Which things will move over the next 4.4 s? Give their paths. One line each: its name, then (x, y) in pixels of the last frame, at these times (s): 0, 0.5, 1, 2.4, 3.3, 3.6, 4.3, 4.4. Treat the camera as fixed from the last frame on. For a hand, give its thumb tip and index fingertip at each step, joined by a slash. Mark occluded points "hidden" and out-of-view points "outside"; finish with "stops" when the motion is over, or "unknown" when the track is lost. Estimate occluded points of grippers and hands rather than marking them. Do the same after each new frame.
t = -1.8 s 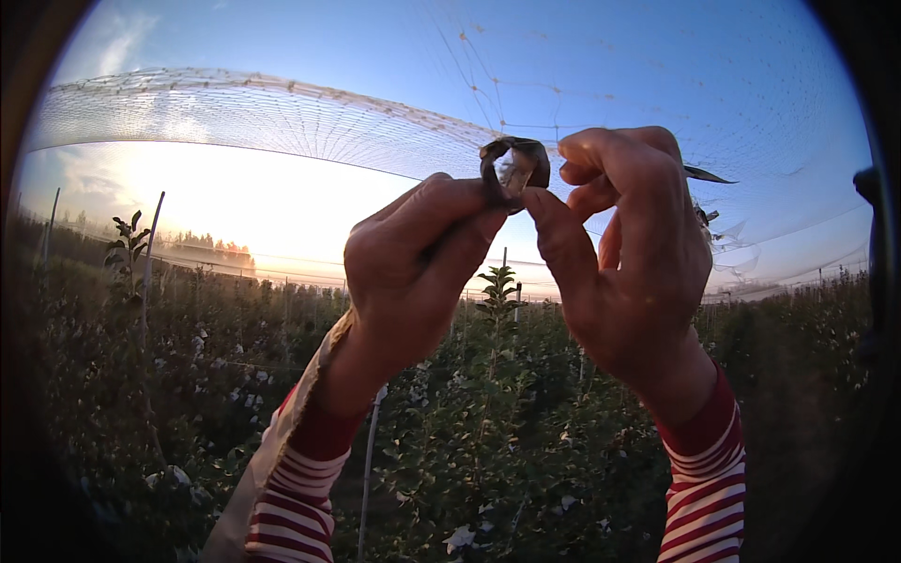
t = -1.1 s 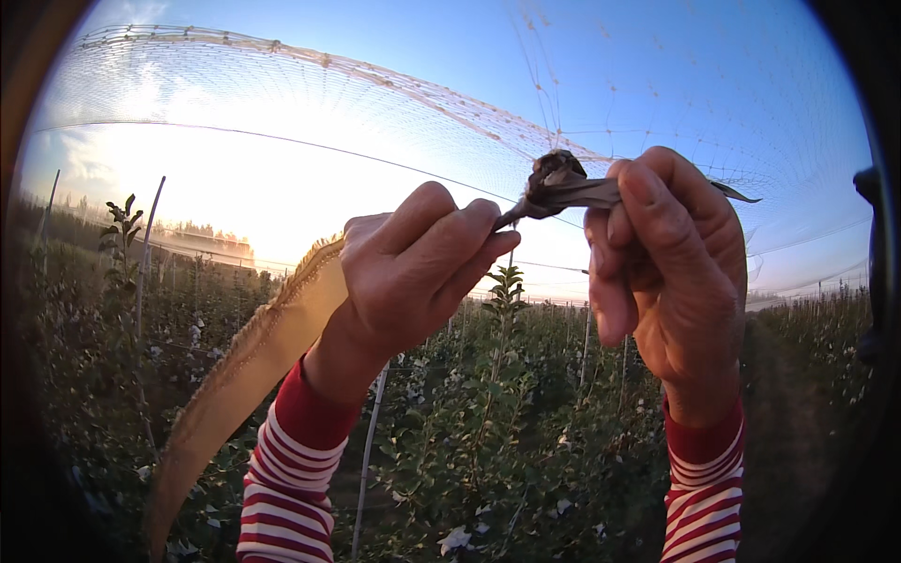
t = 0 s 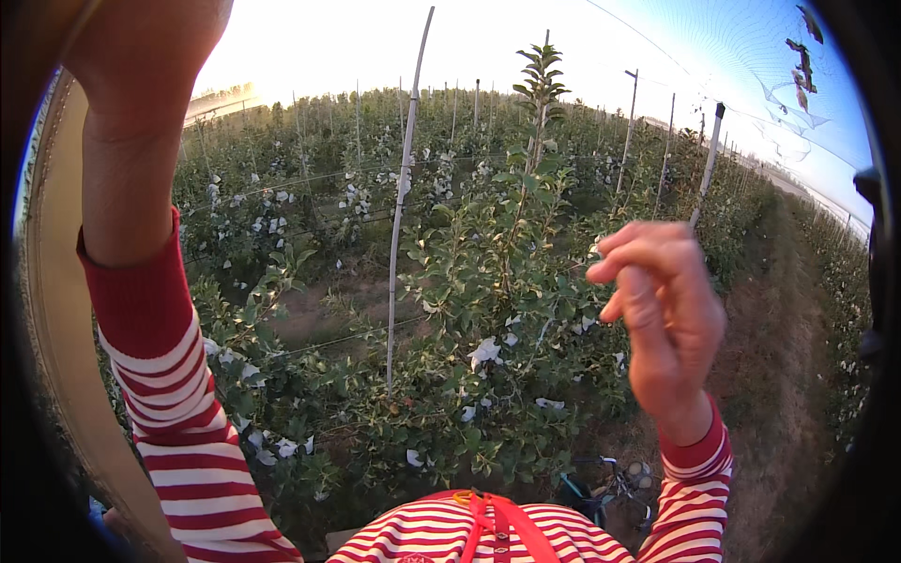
long beige fabric strip: hidden (40, 193) hidden hidden (105, 400) (82, 441) hidden hidden
scissors with yellow and red handles: (474, 498) (482, 499) (547, 366) hidden outside (555, 372) (451, 527) (451, 527)
right hand: (637, 307)/(618, 291) (479, 497)/(477, 496) (555, 392)/(531, 369) outside (559, 77)/(628, 49) (549, 371)/(551, 356) (542, 500)/(540, 503) (546, 514)/(545, 517)

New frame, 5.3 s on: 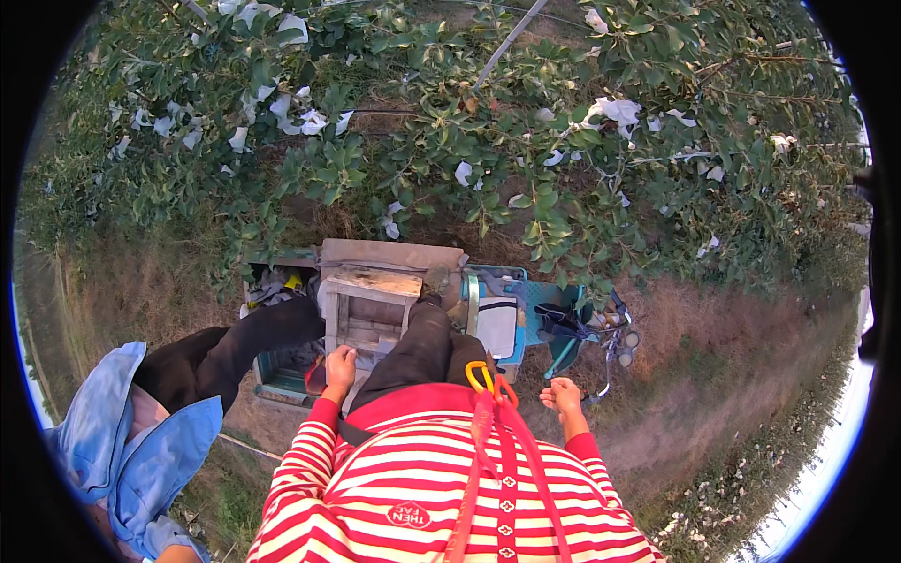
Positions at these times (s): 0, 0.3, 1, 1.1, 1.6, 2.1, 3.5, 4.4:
left hand: (352, 352)/(352, 355) (354, 335)/(354, 342) (357, 352)/(357, 356) (359, 354)/(358, 358) (364, 356)/(362, 361) (370, 367)/(368, 372) (372, 355)/(368, 356) (364, 335)/(360, 338)
right hand: (552, 382)/(550, 381) (544, 391)/(540, 388) (547, 374)/(544, 372) (550, 376)/(547, 375) (557, 377)/(554, 375) (555, 374)/(552, 373) (563, 373)/(560, 371) (546, 399)/(543, 398)

